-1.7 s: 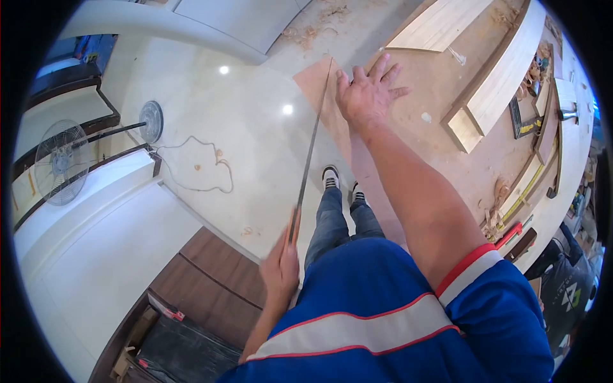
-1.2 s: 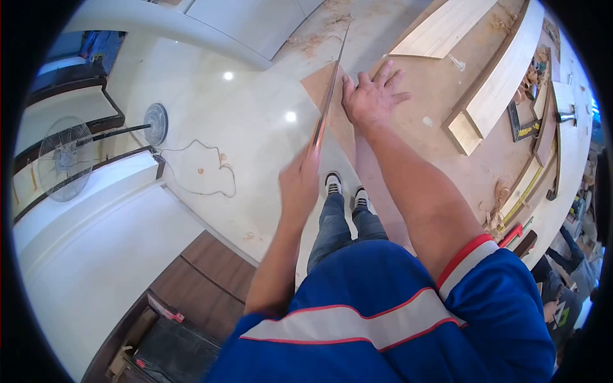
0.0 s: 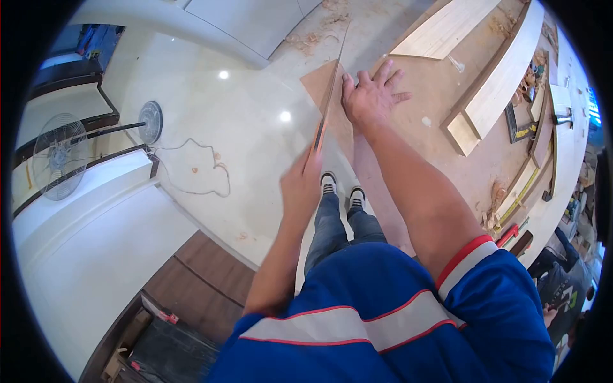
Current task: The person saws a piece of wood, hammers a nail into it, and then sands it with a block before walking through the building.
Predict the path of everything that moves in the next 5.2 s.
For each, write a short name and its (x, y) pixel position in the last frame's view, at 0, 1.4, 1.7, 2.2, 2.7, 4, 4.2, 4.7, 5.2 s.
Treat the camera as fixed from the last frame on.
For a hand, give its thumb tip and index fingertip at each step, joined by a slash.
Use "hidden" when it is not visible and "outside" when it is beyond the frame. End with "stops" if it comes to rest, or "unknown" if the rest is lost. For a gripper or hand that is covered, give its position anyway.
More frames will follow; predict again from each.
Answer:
hand saw with orange handle: (325, 113) (311, 185) (333, 77) (319, 147) (313, 189) (308, 171) (315, 134) (302, 191) (316, 147)
left hand: (314, 154)/(312, 145) (296, 251)/(294, 234) (326, 112)/(326, 107) (307, 201)/(305, 187) (298, 252)/(296, 234) (284, 244)/(284, 222) (289, 186)/(298, 196) (279, 274)/(278, 254) (301, 194)/(299, 183)

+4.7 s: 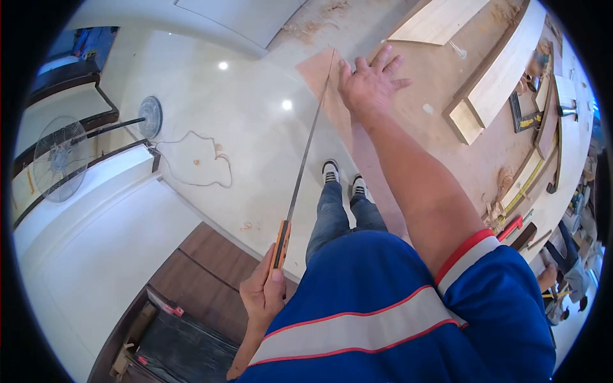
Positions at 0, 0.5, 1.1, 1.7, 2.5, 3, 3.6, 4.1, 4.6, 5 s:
hand saw with orange handle: (299, 182) (312, 136) (314, 128) (327, 76) (322, 92) (329, 64) (317, 69) (299, 202) (303, 169) (309, 95)
short reddish-brown plywood board: (363, 153) (364, 152) (364, 152) (364, 154) (366, 154) (366, 155) (372, 154) (371, 148) (372, 148) (376, 149)
left hand: (276, 267)/(276, 247) (297, 186)/(296, 174) (301, 164)/(306, 179) (315, 112)/(325, 129) (311, 128)/(312, 151) (321, 99)/(319, 115) (320, 83)/(319, 108) (294, 256)/(282, 236) (307, 217)/(296, 197) (317, 134)/(313, 124)

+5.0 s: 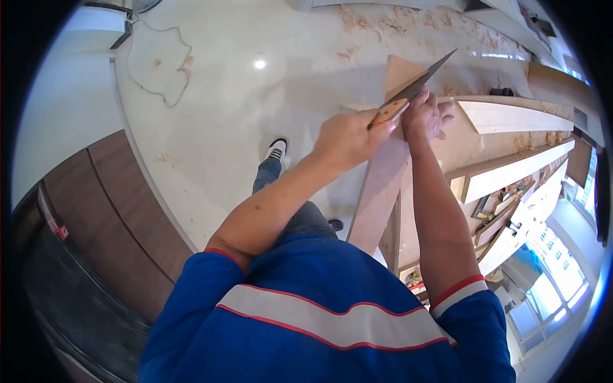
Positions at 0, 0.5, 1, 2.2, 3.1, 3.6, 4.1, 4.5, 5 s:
hand saw with orange handle: (407, 94) (357, 145) (343, 172) (425, 79) (336, 169) (417, 87) (395, 106) (330, 175) (379, 124)
left hand: (386, 128)/(380, 114) (330, 191)/(322, 171) (309, 235)/(304, 208) (440, 110)/(419, 106) (302, 232)/(297, 200) (417, 109)/(399, 106) (377, 138)/(366, 129) (303, 234)/(293, 204) (357, 166)/(348, 156)

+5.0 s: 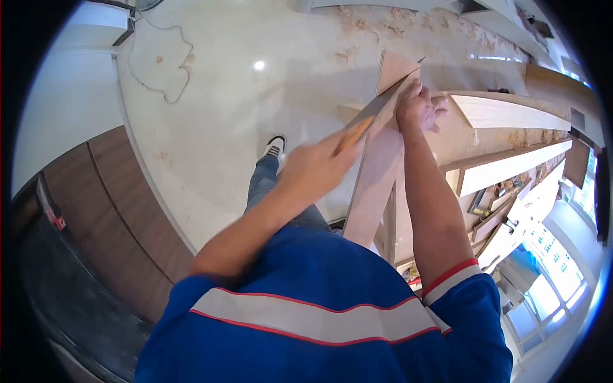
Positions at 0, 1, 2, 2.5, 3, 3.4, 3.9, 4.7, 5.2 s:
hand saw with orange handle: (372, 111) (317, 169) (372, 108) (399, 86) (342, 132) (318, 154) (382, 97) (373, 111) (354, 122)
left hand: (351, 150)/(343, 142) (286, 233)/(275, 199) (349, 150)/(343, 139) (379, 116)/(371, 110) (316, 173)/(312, 152) (285, 209)/(278, 179) (360, 133)/(353, 115) (337, 154)/(331, 132) (325, 169)/(317, 146)

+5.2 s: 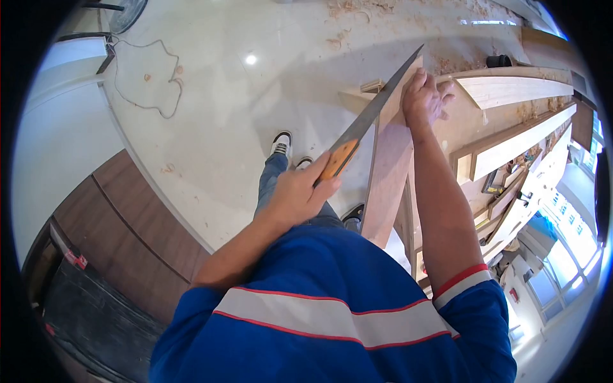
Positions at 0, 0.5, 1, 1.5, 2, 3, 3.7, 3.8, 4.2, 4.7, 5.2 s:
hand saw with orange handle: (360, 126) (408, 74) (390, 82) (325, 107) (421, 78) (498, 162) stops
short reddish-brown plywood board: (391, 161) (391, 160) (390, 159) (388, 153) (386, 157) (415, 175) (426, 162) (431, 160) (427, 149) (510, 112) (504, 99)
claw hammer with dark handle: (524, 197) (524, 197) (524, 197) (524, 197) (524, 197) (524, 197) (524, 197) (524, 197) (524, 197) (524, 197) (530, 173)
left hand: (336, 183)/(325, 157) (389, 112)/(381, 92) (368, 127)/(364, 107) (313, 164)/(305, 138) (386, 143)/(398, 99) (479, 102)/(485, 92) (428, 32)/(424, 24) (426, 27)/(424, 19) (457, 27)/(454, 20) (550, 135)/(549, 130) (536, 154)/(539, 154)
right hand: (420, 71)/(425, 72) (419, 69)/(424, 73) (420, 71)/(424, 75) (423, 73)/(426, 76) (427, 76)/(433, 82) (407, 84)/(433, 73) (438, 88)/(462, 104) (456, 98)/(470, 118) (453, 104)/(458, 122) (517, 83)/(517, 99) (524, 83)/(528, 111)

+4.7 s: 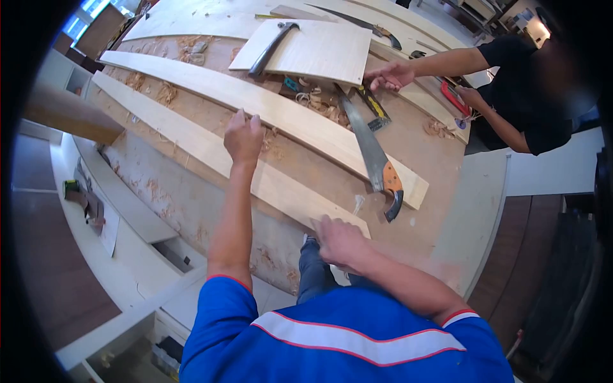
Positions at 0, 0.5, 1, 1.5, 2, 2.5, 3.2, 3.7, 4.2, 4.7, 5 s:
short reddish-brown plywood board: (385, 255) (344, 231) (348, 239) (362, 246) (381, 259) (365, 253) (352, 251) (343, 251) (341, 245) (337, 241) (342, 246)
claw hammer with dark handle: (272, 48) (278, 45) (294, 26) (499, 235) (504, 256) (501, 269) (422, 257) (375, 271) (283, 179) (305, 95) (305, 95)
left hand: (256, 116)/(248, 118) (269, 80)/(257, 71) outside (520, 165)/(519, 157) (505, 264)/(504, 257) (469, 266)/(465, 264) (394, 249)/(405, 246) (359, 244)/(375, 243) (178, 143)/(203, 138) (279, 138)/(274, 136) (299, 215)/(287, 195)
right hand: (326, 249)/(328, 225) (290, 223)/(296, 184) (393, 265)/(421, 252) (422, 272)/(432, 265) (428, 263)/(415, 264) (427, 262)/(407, 267) (414, 253)/(416, 233) (398, 246)/(393, 239) (415, 224)/(434, 200) (370, 264)/(378, 245) (377, 276)/(385, 255)

